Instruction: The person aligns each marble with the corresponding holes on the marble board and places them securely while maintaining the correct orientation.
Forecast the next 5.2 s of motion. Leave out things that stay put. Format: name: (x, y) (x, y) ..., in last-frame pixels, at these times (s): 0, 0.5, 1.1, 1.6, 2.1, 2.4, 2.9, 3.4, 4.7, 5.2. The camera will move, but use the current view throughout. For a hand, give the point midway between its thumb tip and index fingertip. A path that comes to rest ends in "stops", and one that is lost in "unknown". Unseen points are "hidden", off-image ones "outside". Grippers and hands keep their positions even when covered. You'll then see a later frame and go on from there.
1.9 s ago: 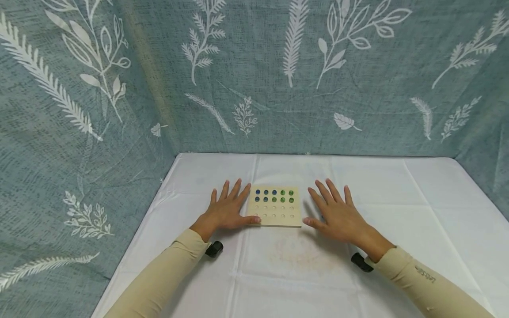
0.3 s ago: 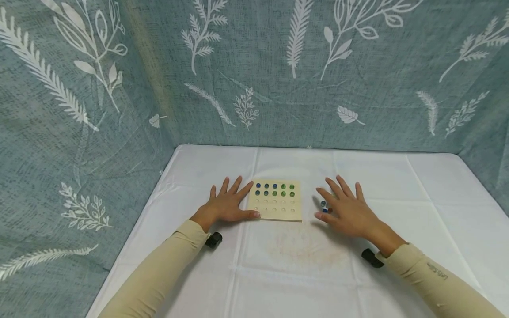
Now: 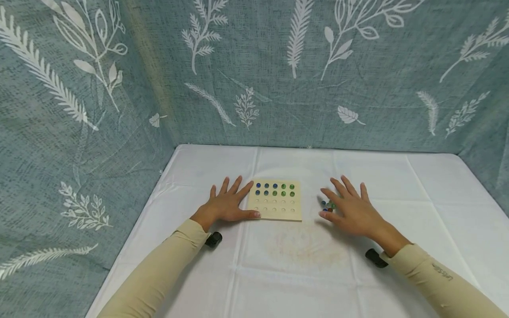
green glass marble: hidden hidden (340, 198) (340, 198) (340, 198) (340, 198) (339, 197) (337, 194) (324, 193) (319, 193)
right hand: (308, 199) (317, 199) (325, 198) (328, 197) (327, 198) (327, 199) (327, 197) (325, 192) (311, 191) (307, 192)

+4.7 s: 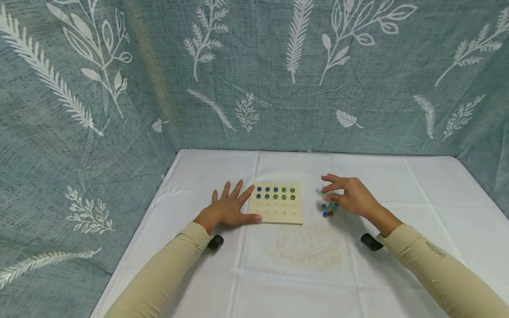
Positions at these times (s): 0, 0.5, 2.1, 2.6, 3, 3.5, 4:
green glass marble: (324, 195) (320, 195) (308, 196) (304, 196) (300, 196) (296, 196) (292, 196)
right hand: (311, 194) (307, 194) (296, 195) (293, 195) (289, 194) (285, 195) (281, 195)

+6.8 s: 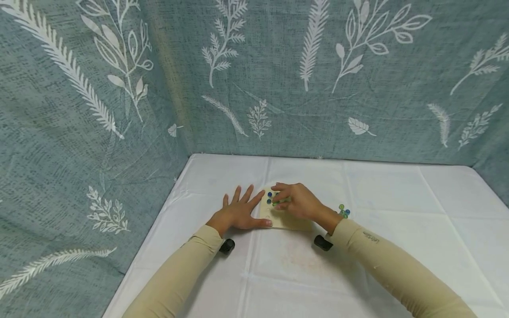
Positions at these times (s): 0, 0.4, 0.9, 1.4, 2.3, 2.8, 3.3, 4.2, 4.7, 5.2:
right hand: (263, 204) (260, 205) (258, 205) (257, 207) (257, 208) (258, 206) (273, 204) (303, 202) (320, 204) (334, 212)

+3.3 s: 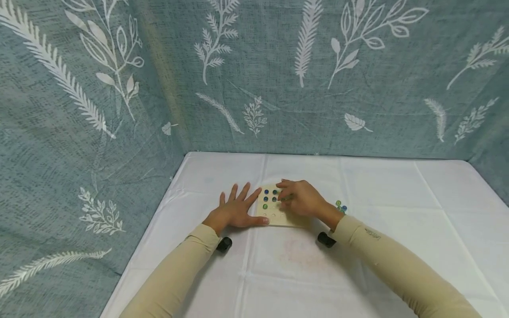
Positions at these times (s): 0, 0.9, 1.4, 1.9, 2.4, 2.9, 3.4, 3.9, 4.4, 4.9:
green glass marble: (342, 213) (342, 213) (342, 213) (342, 213) (342, 213) (341, 212) (339, 210) (334, 208) (324, 207) (313, 205)
right hand: (269, 202) (299, 200) (316, 201) (330, 209) (329, 212) (328, 212) (326, 209) (320, 207) (310, 205) (301, 203)

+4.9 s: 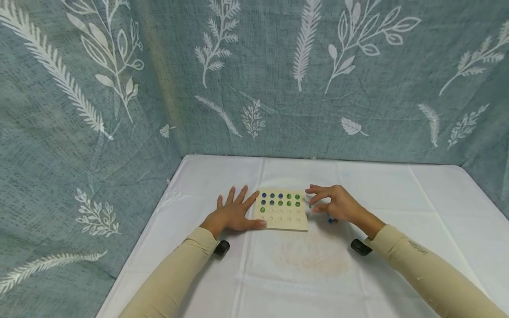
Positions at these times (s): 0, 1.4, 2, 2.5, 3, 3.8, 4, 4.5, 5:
green glass marble: (311, 208) (288, 207) (281, 208) (277, 209) (272, 210) stops
right hand: (299, 206) (276, 206) (270, 207) (265, 208) (261, 208) (260, 211) (259, 211) (265, 206) (283, 201)

